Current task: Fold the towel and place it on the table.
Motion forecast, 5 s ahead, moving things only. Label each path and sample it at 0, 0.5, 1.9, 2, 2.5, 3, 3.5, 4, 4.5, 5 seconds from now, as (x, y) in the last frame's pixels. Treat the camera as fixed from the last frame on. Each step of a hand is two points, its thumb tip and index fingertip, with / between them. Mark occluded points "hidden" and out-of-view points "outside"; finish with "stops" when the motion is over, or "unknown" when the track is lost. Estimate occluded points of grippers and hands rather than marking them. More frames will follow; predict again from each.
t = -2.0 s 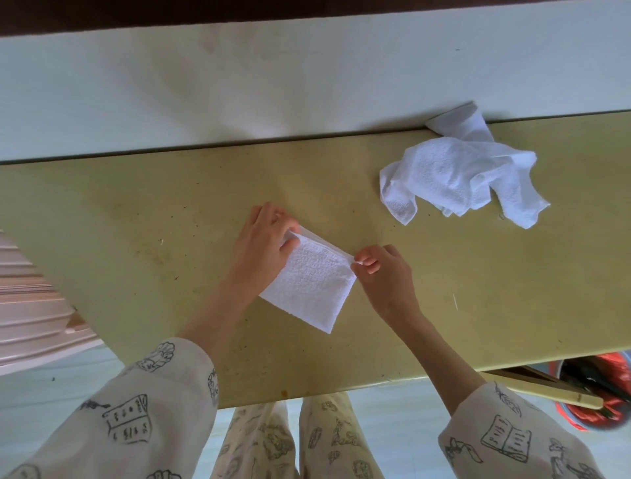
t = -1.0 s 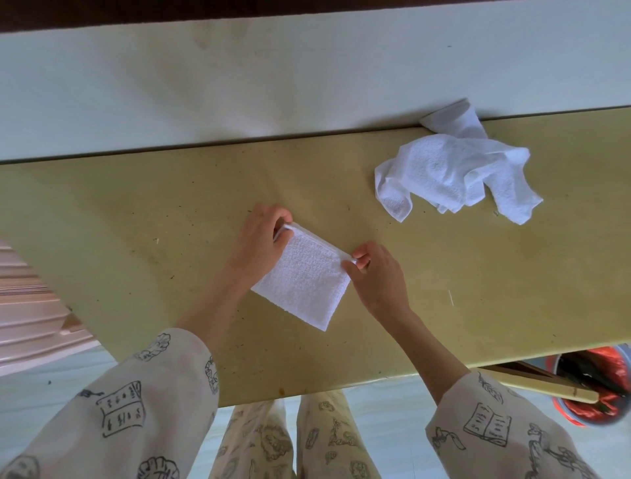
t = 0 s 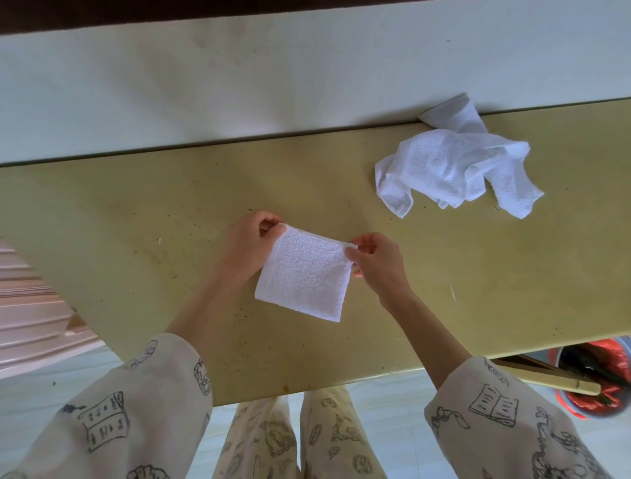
white towel: (307, 273) (309, 270) (306, 303) (306, 303) (152, 466) outside hidden hidden hidden outside
left hand: (281, 220)/(282, 218) (277, 226)/(272, 215) (297, 321)/(281, 288) (293, 324)/(284, 288) outside outside unknown
right hand: (348, 250)/(349, 244) (356, 247)/(360, 233) (322, 293)/(329, 300) (318, 295)/(326, 299) outside outside unknown

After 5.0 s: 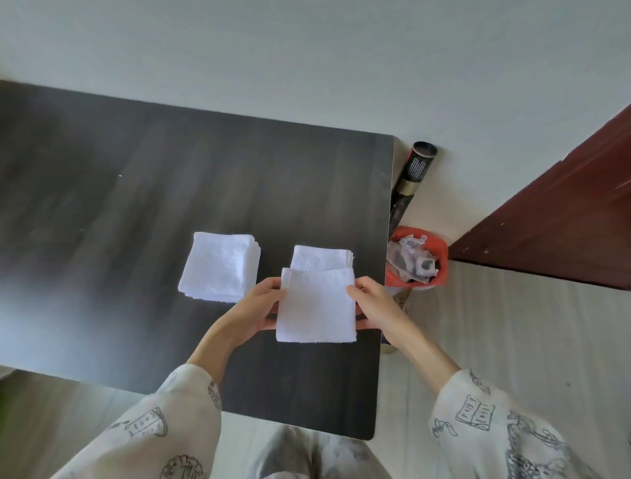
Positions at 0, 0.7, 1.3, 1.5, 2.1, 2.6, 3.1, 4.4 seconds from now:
white towel: (317, 305) (319, 280) (320, 282) (320, 282) (319, 280) (319, 281) (319, 281) hidden
left hand: (285, 290)/(294, 285) (291, 257)/(291, 255) (291, 260)/(293, 259) (289, 262)/(290, 262) (289, 257)/(290, 257) (295, 255)/(293, 243) outside unknown
right hand: (349, 286)/(344, 289) (347, 266)/(350, 266) (350, 272)/(354, 274) (351, 275)/(353, 275) (351, 271)/(351, 270) (370, 284)/(372, 279) outside unknown

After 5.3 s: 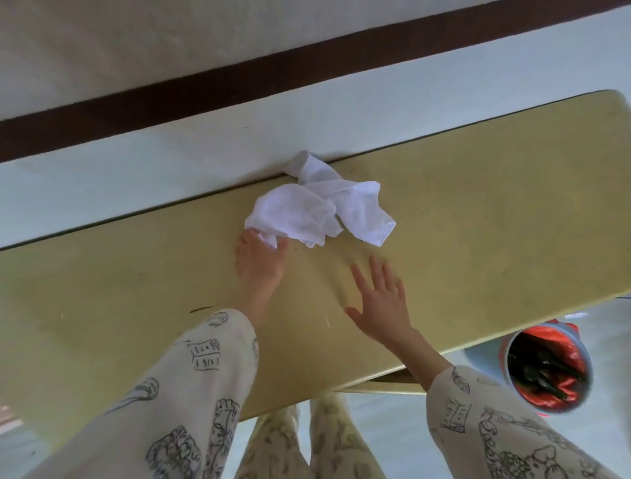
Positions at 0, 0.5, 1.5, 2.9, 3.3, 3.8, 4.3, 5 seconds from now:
white towel: (292, 215) (283, 227) (11, 285) (174, 307) (174, 303) (160, 305) (180, 304) (181, 310)
left hand: (283, 237)/(259, 236) (240, 242)/(241, 238) outside (152, 298)/(152, 300) (149, 292)/(151, 296) (132, 289)/(121, 280) (203, 308)/(198, 283) (167, 300)/(156, 285)
right hand: (345, 304)/(355, 259) (345, 274)/(356, 254) (225, 161)/(232, 159) (272, 247)/(280, 246) (274, 244)/(280, 246) (265, 240)/(279, 229) (245, 284)/(249, 257) (240, 288)/(246, 255)

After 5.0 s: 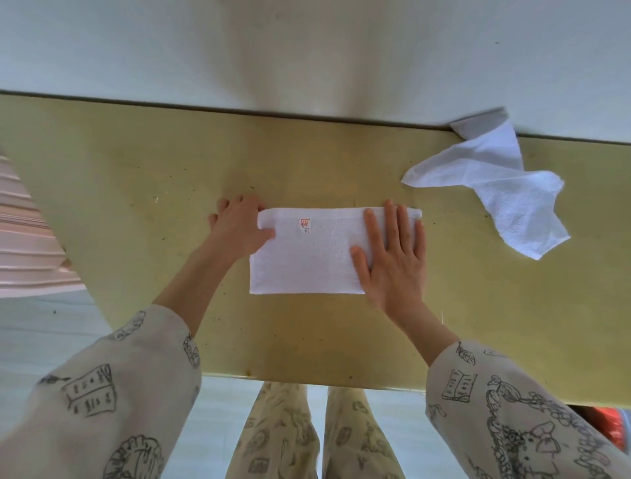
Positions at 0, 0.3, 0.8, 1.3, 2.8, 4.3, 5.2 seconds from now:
white towel: (333, 251) (333, 250) (336, 252) (381, 254) (389, 251) (354, 322) (302, 381)
left hand: (271, 227)/(260, 205) (277, 231)/(264, 222) (275, 235)/(259, 236) (348, 210)/(343, 218) (362, 264)/(364, 221) (312, 391)/(331, 355) (223, 356)/(232, 355)
right hand: (357, 245)/(373, 210) (357, 245)/(372, 210) (357, 245)/(372, 212) (436, 244)/(418, 234) (426, 240)/(427, 220) (354, 377)/(362, 326) (339, 369)/(333, 348)

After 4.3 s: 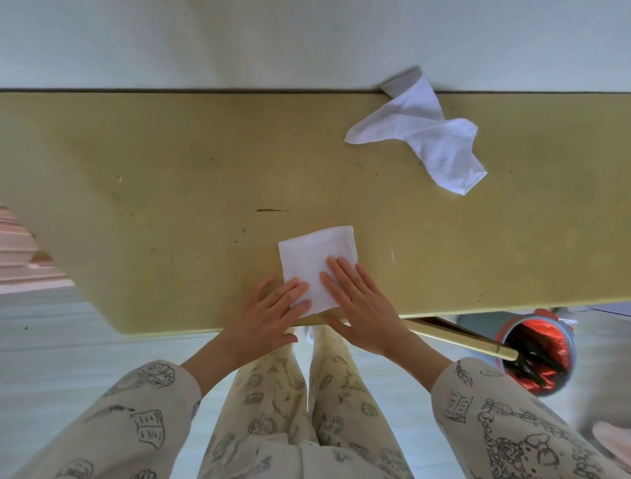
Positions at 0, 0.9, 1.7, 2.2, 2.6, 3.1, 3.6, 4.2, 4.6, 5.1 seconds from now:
white towel: (318, 270) (268, 296) outside outside outside outside outside outside outside outside
left hand: (289, 336)/(301, 300) (196, 283)/(204, 280) outside outside outside outside outside outside outside outside
right hand: (323, 315)/(325, 271) (297, 285)/(292, 273) outside outside unknown

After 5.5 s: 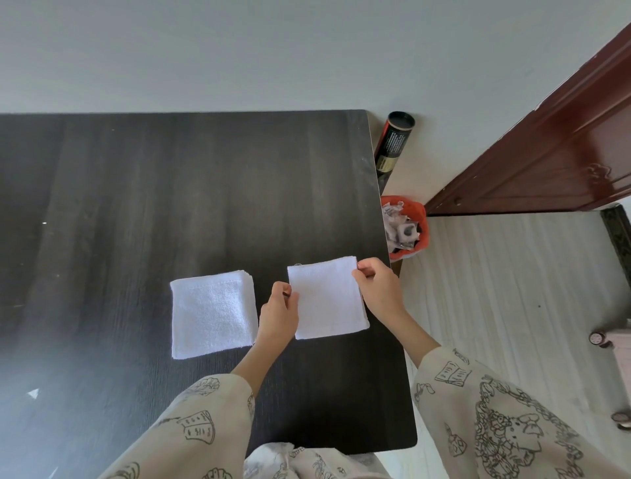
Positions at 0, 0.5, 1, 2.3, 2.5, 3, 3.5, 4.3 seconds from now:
left hand: (295, 290)/(289, 286) (293, 303)/(282, 287) (384, 401)/(388, 388) outside outside outside outside outside
right hand: (355, 267)/(357, 266) (365, 275)/(368, 269) (489, 462)/(489, 444) outside outside outside outside outside

